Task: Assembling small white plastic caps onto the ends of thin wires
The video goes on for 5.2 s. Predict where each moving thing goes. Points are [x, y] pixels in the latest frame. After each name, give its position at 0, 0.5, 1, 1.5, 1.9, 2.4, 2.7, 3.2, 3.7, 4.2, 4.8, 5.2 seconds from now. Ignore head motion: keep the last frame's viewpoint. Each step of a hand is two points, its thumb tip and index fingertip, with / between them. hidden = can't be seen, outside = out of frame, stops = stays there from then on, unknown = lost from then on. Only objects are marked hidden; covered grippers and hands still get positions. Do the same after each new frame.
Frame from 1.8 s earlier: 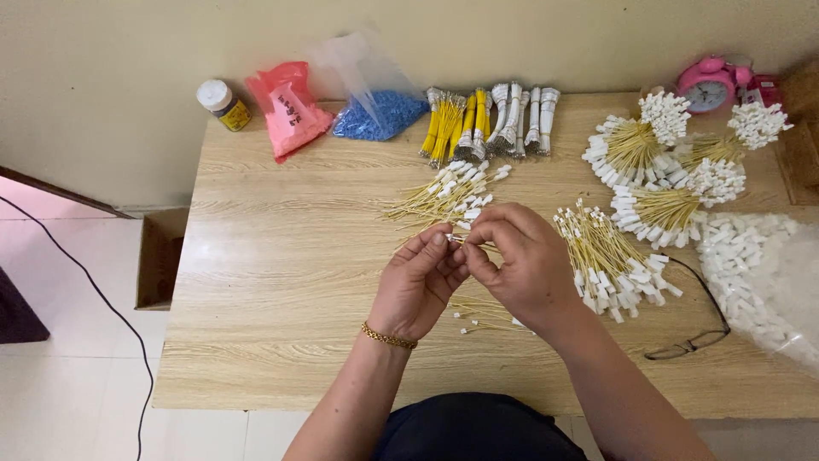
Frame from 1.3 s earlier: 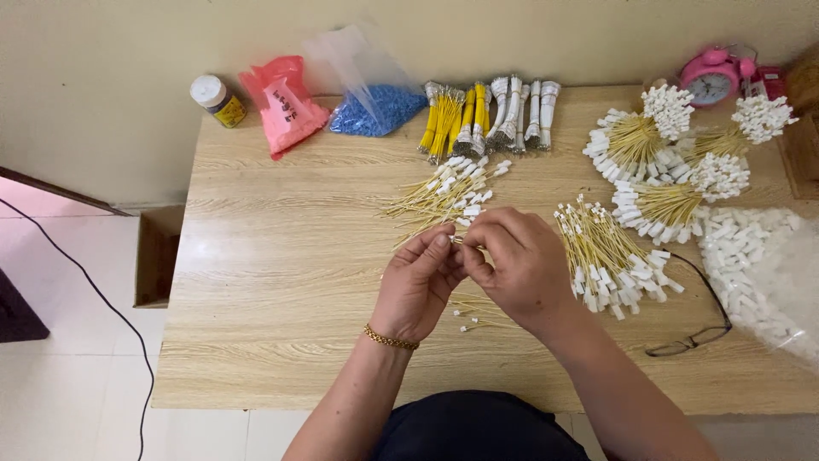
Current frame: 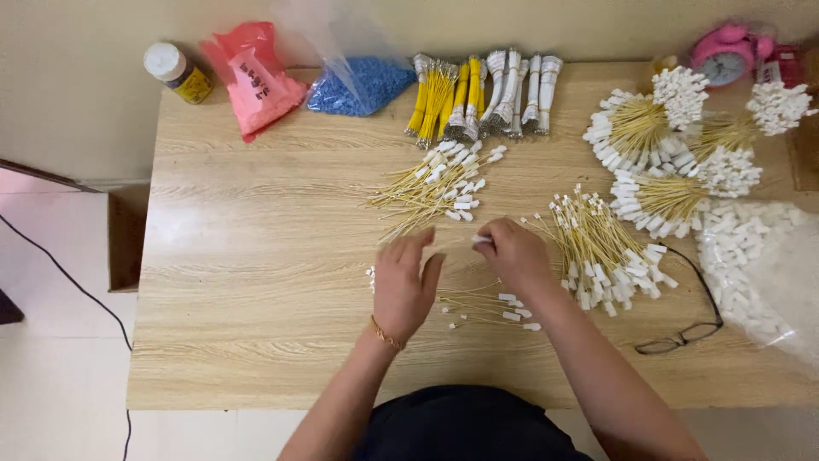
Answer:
thin yellow wire with white connector: [456, 245] [489, 265] [483, 277] [489, 248] [486, 253] [498, 278] [499, 278] [497, 283] [490, 276] [489, 263] stops
left hand: [443, 256]/[436, 231] [459, 265]/[466, 264] [442, 268]/[443, 267] [409, 280]/[402, 262] [398, 279]/[391, 278] [437, 245]/[440, 233] [439, 253]/[444, 239] [439, 256]/[446, 241] [440, 248]/[446, 237] [435, 242]/[441, 234] [429, 243]/[436, 232] [437, 249]/[444, 235]
right hand: [478, 249]/[484, 235] [521, 266]/[522, 258] [448, 271]/[446, 269] [467, 237]/[467, 241] [461, 248]/[464, 252] [466, 265]/[468, 264] [470, 278]/[469, 273] [470, 271]/[473, 280] [472, 258]/[467, 272] [459, 254]/[451, 253] [462, 258]/[468, 262] [467, 255]/[473, 260]

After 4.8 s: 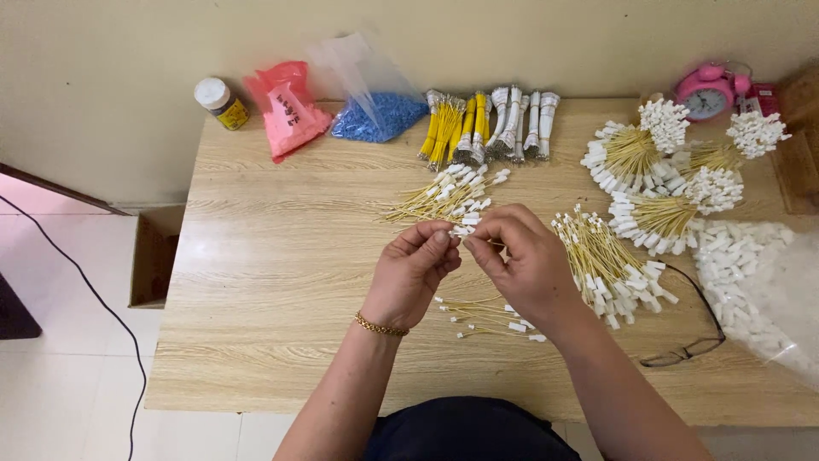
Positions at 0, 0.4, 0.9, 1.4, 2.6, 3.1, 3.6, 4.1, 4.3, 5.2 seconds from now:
thin yellow wire with white connector: [494, 242] [498, 241] [498, 241] [501, 240] [490, 304] hidden hidden hidden hidden hidden
thin yellow wire with white connector: hidden hidden hidden hidden hidden [437, 238] [463, 232] [476, 259] [477, 255] [480, 237]
left hand: [443, 234]/[448, 226] [450, 237]/[456, 227] [455, 237]/[459, 230] [455, 237]/[459, 231] [445, 264]/[447, 260] [433, 302]/[432, 292] [467, 245]/[457, 210] [472, 260]/[482, 267] [459, 259]/[467, 260] [427, 259]/[423, 252]
right hand: [472, 237]/[477, 240] [476, 233]/[481, 237] [476, 234]/[482, 239] [471, 235]/[476, 242] [478, 259]/[474, 260] [459, 245]/[463, 232] [482, 241]/[483, 231] [500, 253]/[499, 259] [507, 251]/[507, 258] [465, 228]/[462, 237]

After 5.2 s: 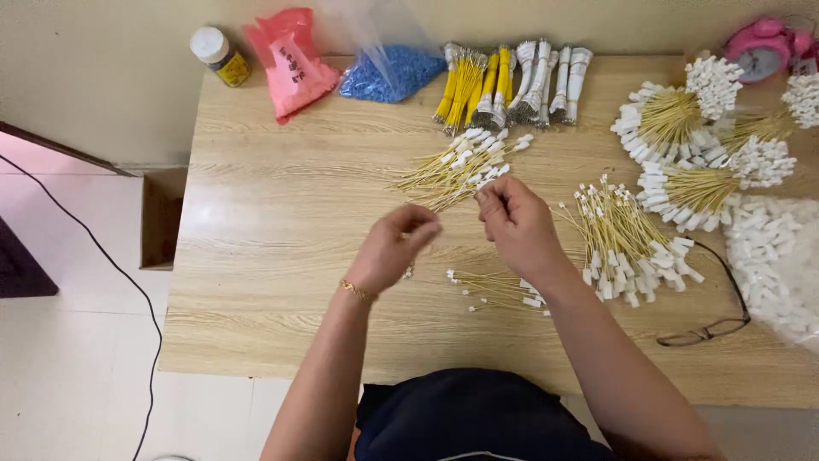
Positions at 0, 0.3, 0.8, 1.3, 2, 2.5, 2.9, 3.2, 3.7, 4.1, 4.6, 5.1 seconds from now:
thin yellow wire with white connector: [502, 205] [500, 216] [515, 218] [520, 225] [521, 226] [522, 225] [525, 225] [529, 225] [526, 220] [535, 222] [529, 222] [519, 223]
small white plastic cap: hidden hidden [424, 209] [468, 209] [475, 214] [473, 214] [475, 218] [481, 222] [479, 219] [475, 212] [480, 217] [479, 219]
left hand: [442, 227]/[437, 220] [398, 249]/[392, 239] [429, 215]/[421, 204] [458, 214]/[464, 197] [465, 216]/[472, 204] [464, 218]/[470, 205] [467, 219]/[473, 209] [475, 222]/[479, 213] [474, 218]/[477, 212] [468, 214]/[471, 206] [474, 218]/[478, 208] [473, 219]/[476, 211]
right hand: [486, 194]/[482, 204] [478, 219]/[477, 214] [489, 221]/[493, 214] [491, 220]/[496, 216] [506, 218]/[505, 227] [496, 221]/[500, 224] [497, 220]/[500, 226] [502, 222]/[504, 229] [500, 216]/[505, 226] [507, 219]/[507, 227] [502, 220]/[508, 224] [492, 216]/[494, 220]

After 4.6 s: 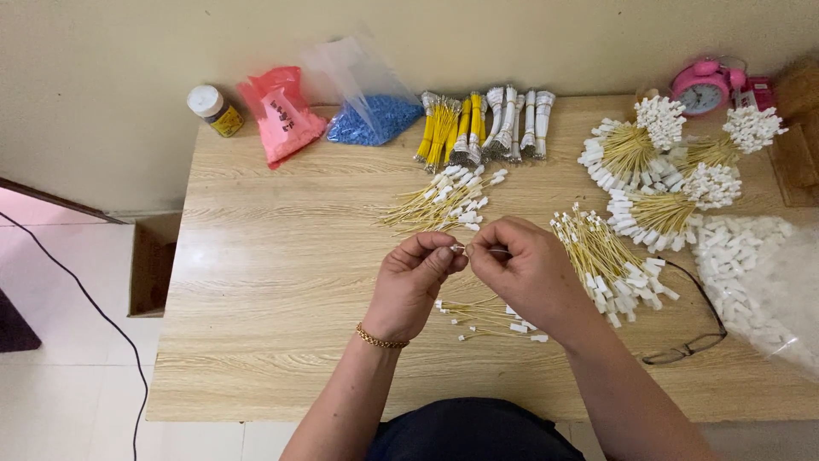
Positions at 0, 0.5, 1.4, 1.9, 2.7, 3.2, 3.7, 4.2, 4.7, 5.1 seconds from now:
thin yellow wire with white connector: [498, 251] [490, 253] [488, 251] [491, 251] [492, 263] [475, 305] [475, 305] hidden hidden hidden
thin yellow wire with white connector: hidden hidden hidden hidden hidden hidden [489, 188] [498, 241] [449, 269] [443, 273]
left hand: [449, 250]/[452, 241] [449, 251]/[451, 243] [439, 247]/[442, 240] [443, 248]/[446, 241] [451, 259]/[454, 251] [434, 309]/[438, 305] [428, 281]/[428, 267] [500, 254]/[500, 235] [436, 275]/[439, 273] [375, 264]/[377, 252]
right hand: [471, 251]/[477, 254] [462, 248]/[464, 251] [456, 249]/[465, 259] [461, 245]/[472, 260] [463, 258]/[468, 266] [509, 186]/[501, 178] [508, 185]/[509, 190] [504, 234]/[507, 234] [467, 273]/[466, 253] [423, 269]/[423, 266]

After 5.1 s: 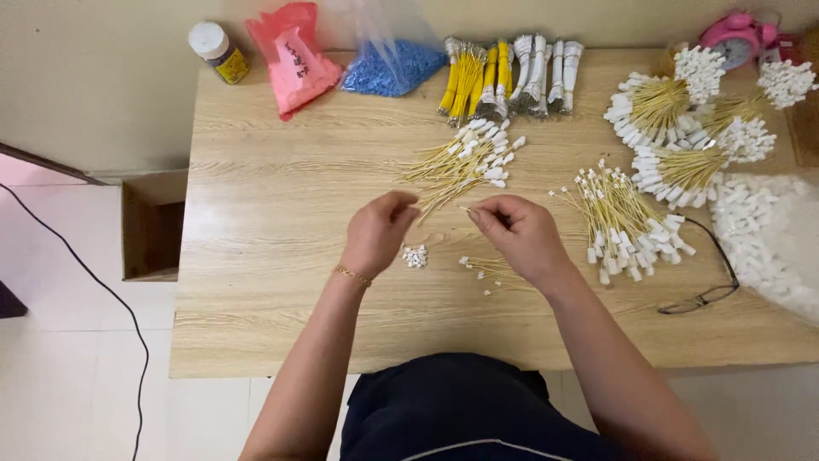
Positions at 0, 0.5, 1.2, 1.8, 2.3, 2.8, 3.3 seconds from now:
thin yellow wire with white connector: [495, 218] [506, 247] [513, 214] [554, 225] [553, 221] [540, 213] [532, 210]
small white plastic cap: hidden hidden [457, 187] [504, 209] [506, 204] [505, 199] [497, 195]
left hand: [416, 211]/[415, 200] [399, 244]/[399, 240] [447, 189]/[460, 174] [491, 206]/[511, 202] [495, 201]/[513, 198] [496, 199]/[507, 198] [483, 194]/[492, 188]
right hand: [475, 214]/[473, 211] [485, 244]/[484, 241] [482, 210]/[484, 206] [541, 210]/[542, 224] [552, 201]/[548, 218] [532, 193]/[532, 206] [522, 215]/[519, 211]

